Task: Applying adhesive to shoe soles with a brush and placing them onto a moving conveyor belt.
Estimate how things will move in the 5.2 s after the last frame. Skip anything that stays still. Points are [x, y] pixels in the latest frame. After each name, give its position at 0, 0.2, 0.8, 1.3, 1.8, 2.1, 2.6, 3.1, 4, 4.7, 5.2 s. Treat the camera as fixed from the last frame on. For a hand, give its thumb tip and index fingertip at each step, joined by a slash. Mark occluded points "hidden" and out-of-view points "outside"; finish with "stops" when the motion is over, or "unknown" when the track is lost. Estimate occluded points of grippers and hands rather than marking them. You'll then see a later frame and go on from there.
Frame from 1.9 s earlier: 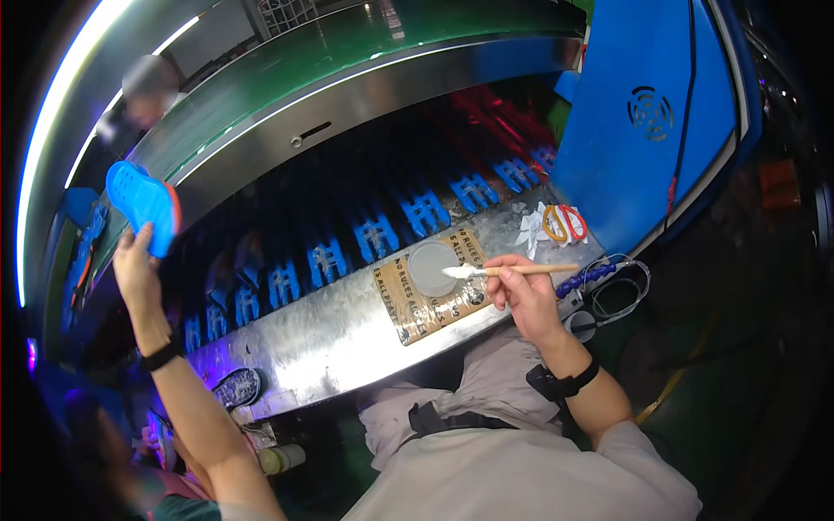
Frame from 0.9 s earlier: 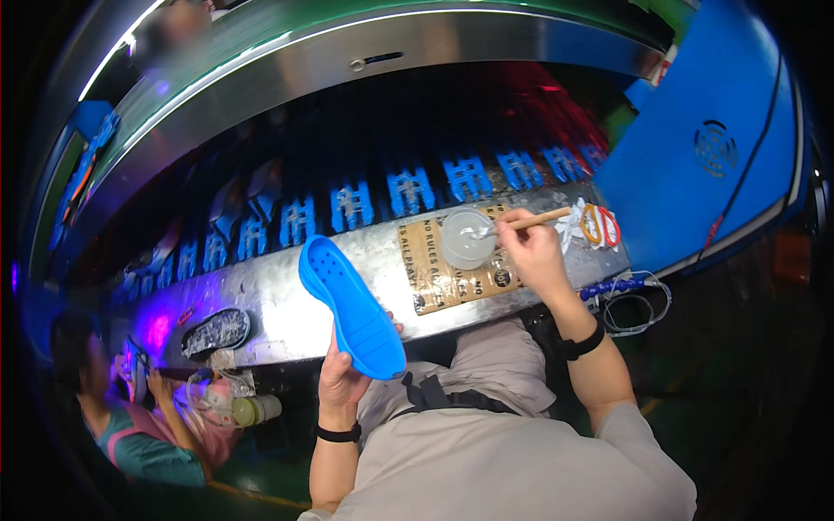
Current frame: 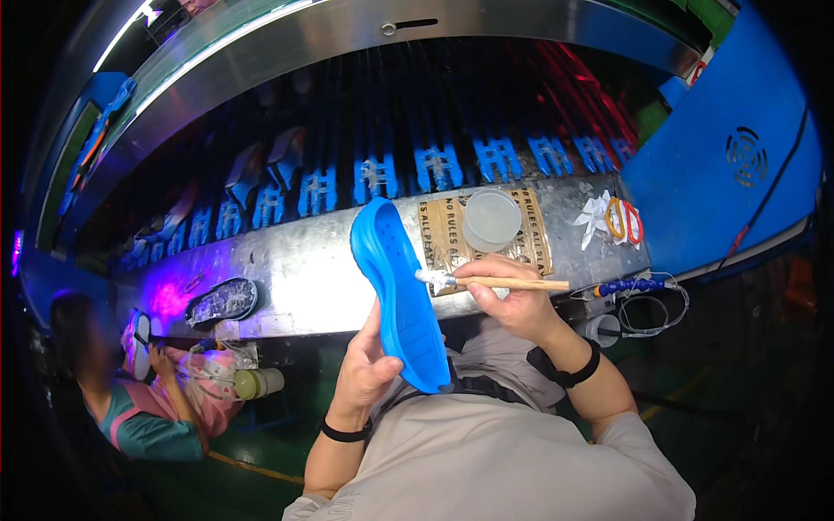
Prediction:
wooden-handled glue brush: [495, 281] [496, 297] [503, 334] [498, 323] [534, 305] [522, 314] [500, 342] [498, 334] [527, 299] [521, 290] [563, 229]
blue shoe sole: [400, 294] [400, 295] [373, 285] [370, 281] [371, 282] [371, 268] [373, 275] [372, 272] outside stops
blue shoe sole: hidden hidden hidden hidden hidden hidden hidden hidden [115, 89] [129, 90] [103, 136]
left hand: [403, 362]/[402, 290] [400, 359]/[405, 290] [381, 361]/[385, 283] [387, 360]/[374, 280] [368, 347]/[377, 284] [376, 344]/[373, 271] [389, 356]/[374, 275] [382, 349]/[374, 275] [162, 31]/[188, 44] [118, 93]/[121, 107] [49, 199]/[49, 200]
right hand: [469, 287]/[461, 272] [473, 304]/[464, 291] [478, 342]/[468, 335] [475, 330]/[465, 318] [517, 305]/[504, 295] [501, 321]/[490, 310] [476, 348]/[468, 338] [479, 339]/[468, 330] [519, 297]/[507, 292] [506, 292]/[495, 283] [541, 229]/[534, 222]

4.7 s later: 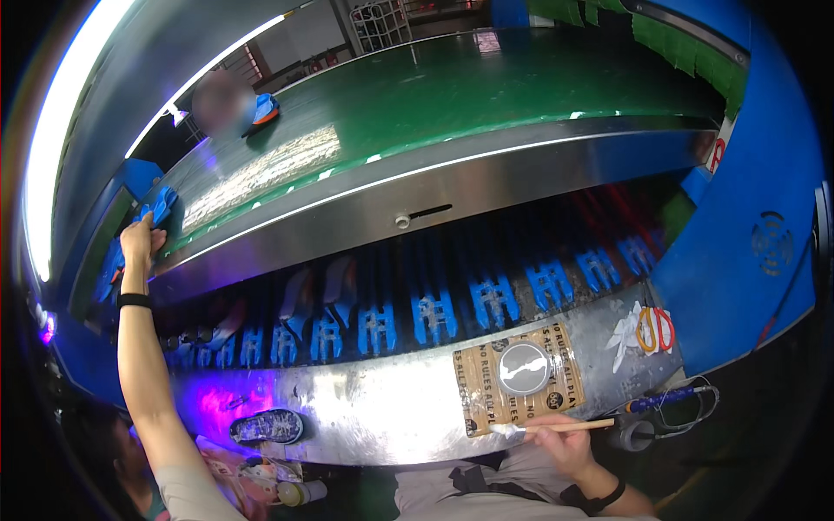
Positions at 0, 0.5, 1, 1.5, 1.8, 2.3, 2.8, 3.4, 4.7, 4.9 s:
wooden-handled glue brush: [554, 427] [594, 372] [578, 364] [560, 421] [529, 445] [520, 459] [517, 473] [512, 482] [548, 454] [553, 447]
blue shoe sole: [160, 208] [139, 257] [358, 490] [437, 503] [434, 486] [429, 485] [423, 479] [411, 472] [299, 117] [299, 117]
blue shoe sole: hidden hidden hidden hidden hidden hidden hidden hidden [100, 270] [130, 237]
left hand: [149, 210]/[154, 224] [87, 307]/[86, 304] [280, 434]/[292, 423] outside/[435, 482] [418, 516]/[432, 464] [413, 517]/[429, 466] [411, 518]/[420, 466] [402, 516]/[407, 459] [167, 227]/[184, 214] [136, 253]/[116, 243]
right hand: [539, 431]/[530, 423] [572, 376]/[567, 368] [554, 370]/[551, 364] [547, 425]/[535, 415] [509, 452]/[498, 442] [498, 468]/[488, 460] [494, 482]/[485, 474] [490, 494]/[478, 487] [538, 457]/[525, 449] [541, 451]/[529, 443]

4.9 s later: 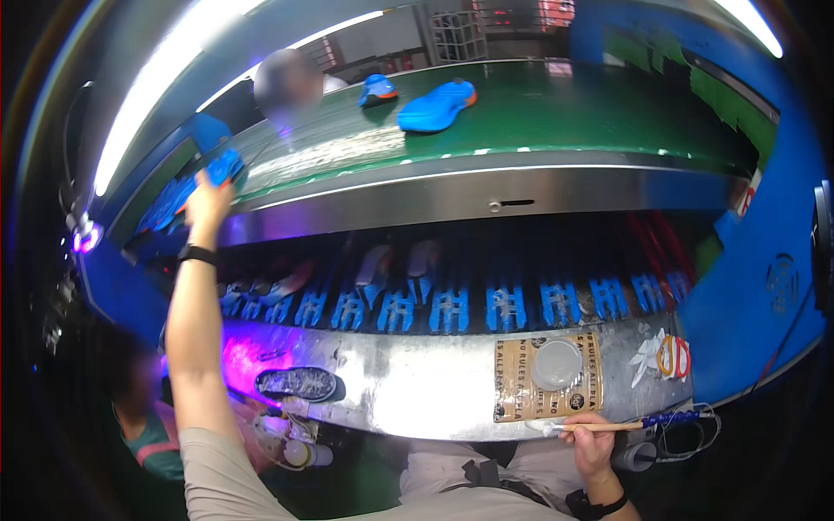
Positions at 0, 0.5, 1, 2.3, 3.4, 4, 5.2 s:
wooden-handled glue brush: [586, 427] [602, 396] [597, 362] [525, 419] [518, 446] [519, 463] [608, 413]
blue shoe sole: [222, 169] [222, 173] [239, 211] [446, 426] [430, 412] [422, 407] [299, 108]
left hand: [224, 186]/[201, 173] [211, 186]/[205, 191] [232, 240]/[239, 240] [449, 487]/[453, 424] [441, 480]/[440, 416] [432, 474]/[426, 410] [247, 153]/[317, 135]
right hand: [577, 429]/[567, 422] [586, 396]/[581, 389] [579, 365]/[578, 362] [505, 421]/[498, 411] [498, 447]/[492, 435] [493, 469]/[486, 461] [605, 413]/[598, 397]

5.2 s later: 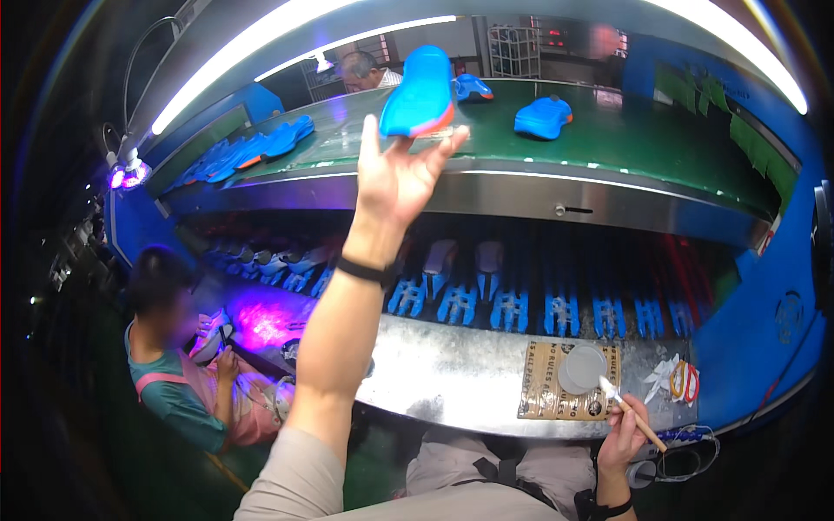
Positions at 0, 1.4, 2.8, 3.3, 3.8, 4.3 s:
wooden-handled glue brush: [633, 414] [621, 374] [570, 421] [562, 433] [565, 452] [559, 451]
blue shoe sole: [279, 138] [328, 253] [485, 440] [482, 433] [479, 425] [477, 425]
left hand: [370, 122]/[433, 123] [238, 220]/[248, 213] [465, 453]/[483, 432] [462, 451]/[480, 426] [464, 448]/[476, 416] [462, 448]/[474, 418]
right hand: [631, 413]/[626, 399] [610, 372]/[608, 372] [549, 428]/[544, 419] [542, 438]/[536, 428] [540, 458]/[534, 451] [536, 457]/[531, 449]

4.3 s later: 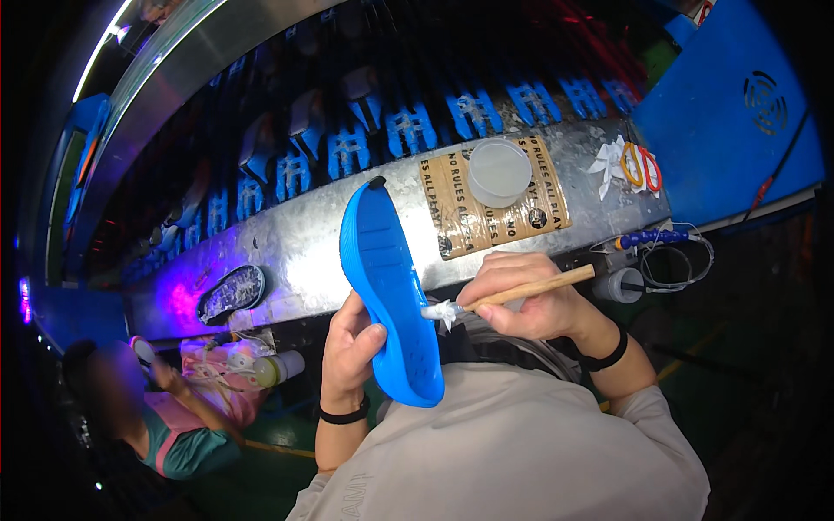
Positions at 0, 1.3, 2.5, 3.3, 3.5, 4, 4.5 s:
wooden-handled glue brush: [509, 294] [538, 252] [539, 166] [561, 210] [550, 223] [491, 244] [485, 244]
blue shoe sole: [391, 293] outside stops
blue shoe sole: hidden [92, 145] [95, 143] [308, 259] [375, 287] [352, 254] [335, 240]
left hand: [382, 332]/[391, 282] [87, 182]/[89, 183] [78, 177]/[80, 192] [305, 309]/[335, 280] [356, 326]/[402, 300] [344, 305]/[381, 276] [325, 279]/[357, 247]
right hand: [483, 310]/[471, 301] [524, 256]/[512, 250] [522, 171]/[522, 169] [540, 213]/[532, 203] [528, 227]/[519, 217] [468, 252]/[456, 245] [460, 252]/[448, 244]

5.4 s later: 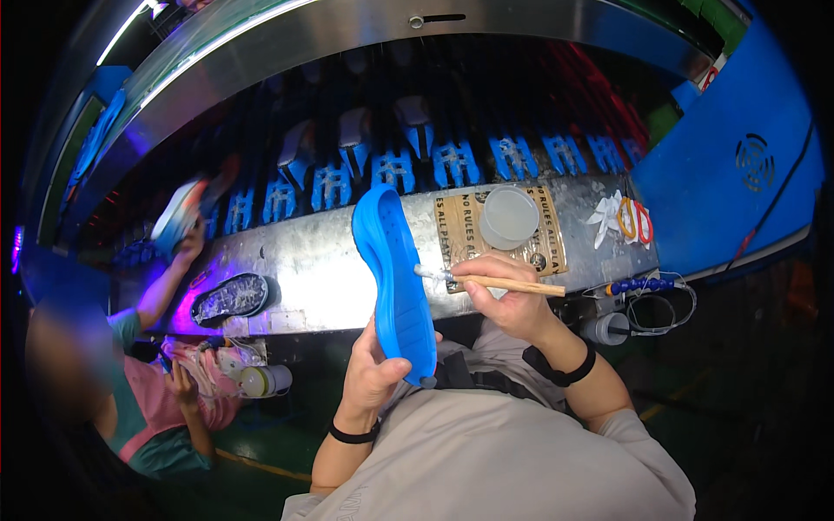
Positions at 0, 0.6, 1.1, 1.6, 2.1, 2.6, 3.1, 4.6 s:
wooden-handled glue brush: [491, 281] [499, 319] [501, 299] [512, 315] [539, 303] [553, 299] [532, 291] [517, 286]
blue shoe sole: [396, 285] [373, 272] [369, 266] [358, 263] [387, 266] outside outside hidden
blue shoe sole: [100, 131] [100, 131] [100, 131] [100, 131] [100, 131] [100, 131] [105, 132] [414, 335]
left hand: [409, 362]/[411, 303] [399, 355]/[397, 293] [411, 357]/[402, 286] [409, 355]/[397, 284] [377, 341]/[405, 287] outside/[225, 5] [100, 159]/[78, 173] [398, 366]/[421, 330]
right hand: [467, 284]/[459, 271] [475, 328]/[462, 319] [476, 302]/[468, 292] [484, 323]/[474, 312] [517, 306]/[504, 296] [543, 300]/[529, 292] [519, 292]/[507, 288] [496, 292]/[486, 280]

